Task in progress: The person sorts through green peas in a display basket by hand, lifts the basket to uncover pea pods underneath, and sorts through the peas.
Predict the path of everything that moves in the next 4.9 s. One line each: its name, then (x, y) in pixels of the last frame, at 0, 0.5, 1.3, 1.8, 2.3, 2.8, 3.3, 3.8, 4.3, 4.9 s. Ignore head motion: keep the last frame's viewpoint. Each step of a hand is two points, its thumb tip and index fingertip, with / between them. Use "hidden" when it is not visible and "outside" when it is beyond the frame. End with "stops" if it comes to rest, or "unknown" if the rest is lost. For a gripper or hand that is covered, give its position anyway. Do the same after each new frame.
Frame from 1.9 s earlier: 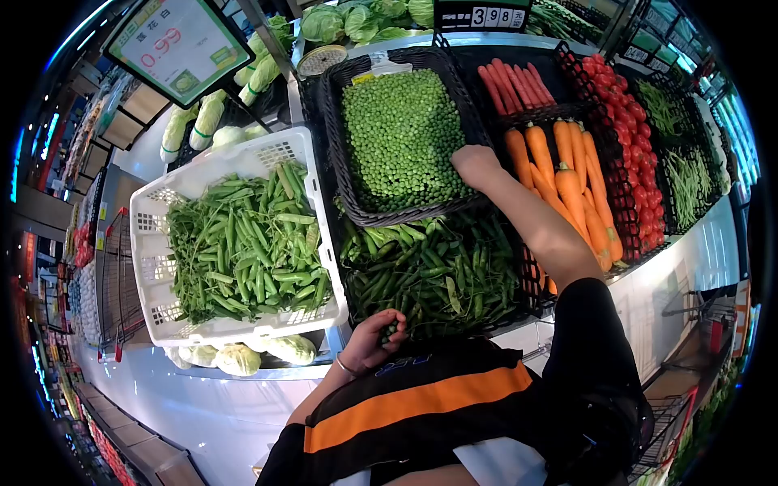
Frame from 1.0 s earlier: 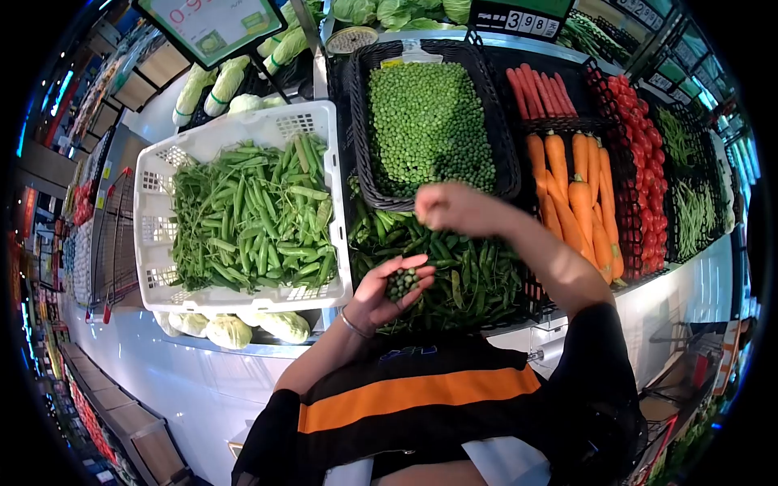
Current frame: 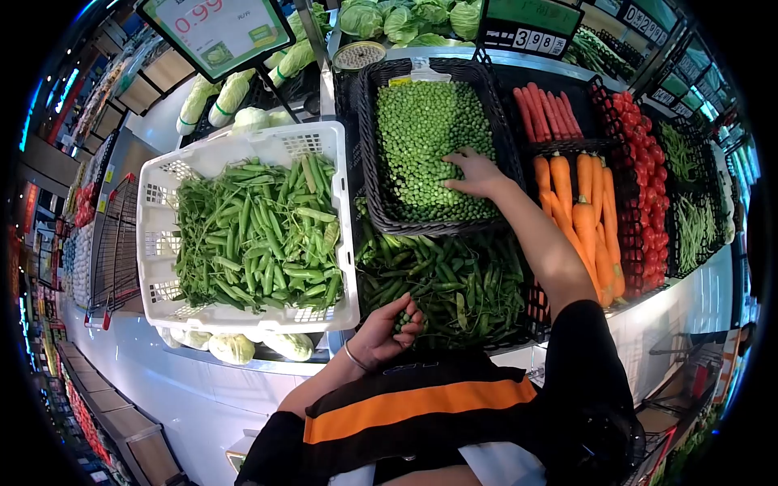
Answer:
handful of shelled green peas: (401, 321) (406, 298) (415, 252) (411, 189) (421, 189) (424, 190) (425, 191) (427, 191) (414, 197) (422, 191)
left hand: (403, 296)/(407, 308) outside (422, 220)/(427, 242) (407, 167)/(419, 170) (417, 169)/(428, 175) (423, 170)/(433, 177) (425, 171)/(435, 177) (423, 167)/(436, 177) (406, 170)/(421, 170) (420, 172)/(429, 176)
right hand: (449, 179)/(450, 156) (453, 179)/(451, 175) (402, 147)/(402, 143) (433, 142)/(433, 141) (430, 150)/(430, 142) (440, 144)/(438, 139) (438, 141)/(437, 140) (412, 148)/(416, 146) (421, 165)/(416, 154) (438, 159)/(442, 153)

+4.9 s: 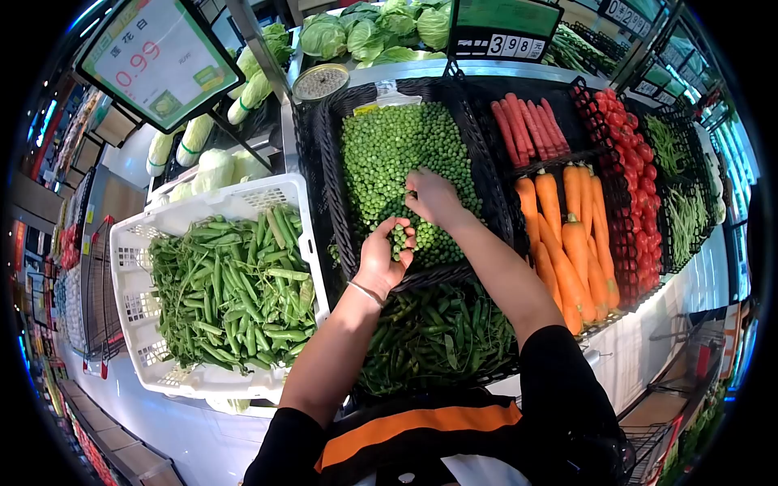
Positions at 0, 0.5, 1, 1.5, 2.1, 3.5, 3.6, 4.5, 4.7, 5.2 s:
left hand: (393, 219)/(403, 223) (395, 216)/(402, 225) (416, 225)/(422, 236) (413, 223)/(420, 233) (410, 219)/(417, 228) (392, 215)/(400, 219) (395, 214)/(403, 218) (383, 212)/(398, 217) (387, 213)/(400, 217) (391, 214)/(399, 221)
right hand: (413, 198)/(417, 190) (392, 164)/(413, 131) (427, 226)/(414, 193) (405, 170)/(402, 157) (396, 160)/(400, 152) (358, 145)/(355, 140) (358, 147)/(356, 142) (396, 131)/(394, 124) (393, 120)/(393, 115) (386, 144)/(381, 139)

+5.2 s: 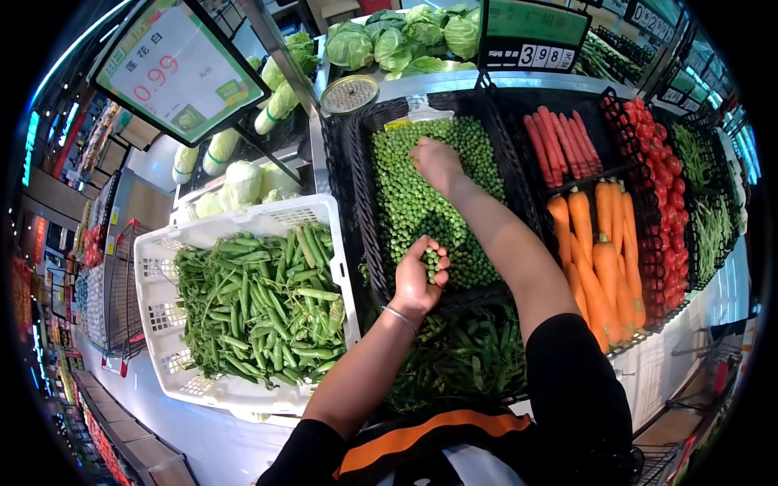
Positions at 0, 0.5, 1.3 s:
right hand: (418, 161)/(413, 156) (422, 159)/(419, 159) (494, 239)/(493, 227)

